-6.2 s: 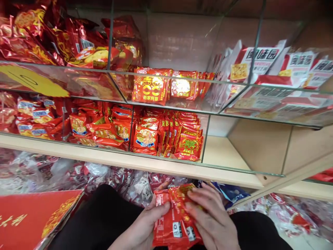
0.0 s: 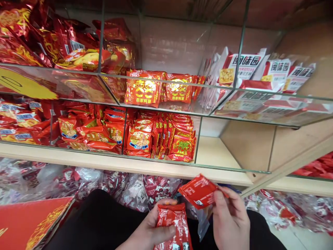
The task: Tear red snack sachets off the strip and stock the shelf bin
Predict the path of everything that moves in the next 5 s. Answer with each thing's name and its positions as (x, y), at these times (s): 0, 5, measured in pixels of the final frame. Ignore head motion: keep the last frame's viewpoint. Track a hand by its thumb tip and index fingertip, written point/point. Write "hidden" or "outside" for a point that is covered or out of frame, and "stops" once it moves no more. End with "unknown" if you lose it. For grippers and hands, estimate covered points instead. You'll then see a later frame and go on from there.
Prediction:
strip of red snack sachets: (173, 226) (161, 208)
left hand: (177, 229)/(174, 205) (160, 210)/(161, 190)
right hand: (218, 195)/(221, 192) (178, 70)/(188, 67)

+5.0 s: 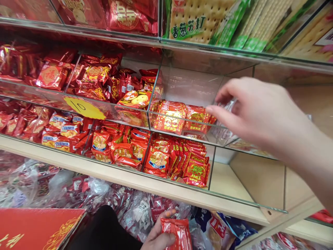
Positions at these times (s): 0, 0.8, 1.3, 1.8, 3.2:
strip of red snack sachets: (176, 234) (185, 248) outside (187, 239) (189, 248)
left hand: (176, 236)/(174, 213) (188, 243)/(184, 226) (183, 230)/(188, 234) (175, 219)/(187, 225) (179, 224)/(186, 229)
right hand: (208, 114)/(214, 112) (191, 235)/(190, 234) (198, 231)/(197, 246) (200, 237)/(200, 248) (201, 238)/(192, 228)

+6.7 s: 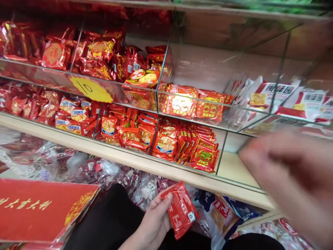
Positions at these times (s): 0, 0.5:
strip of red snack sachets: (180, 208) (192, 217)
left hand: (172, 195)/(177, 192) (186, 205)/(188, 201)
right hand: (236, 152)/(235, 155) (200, 221)/(199, 225)

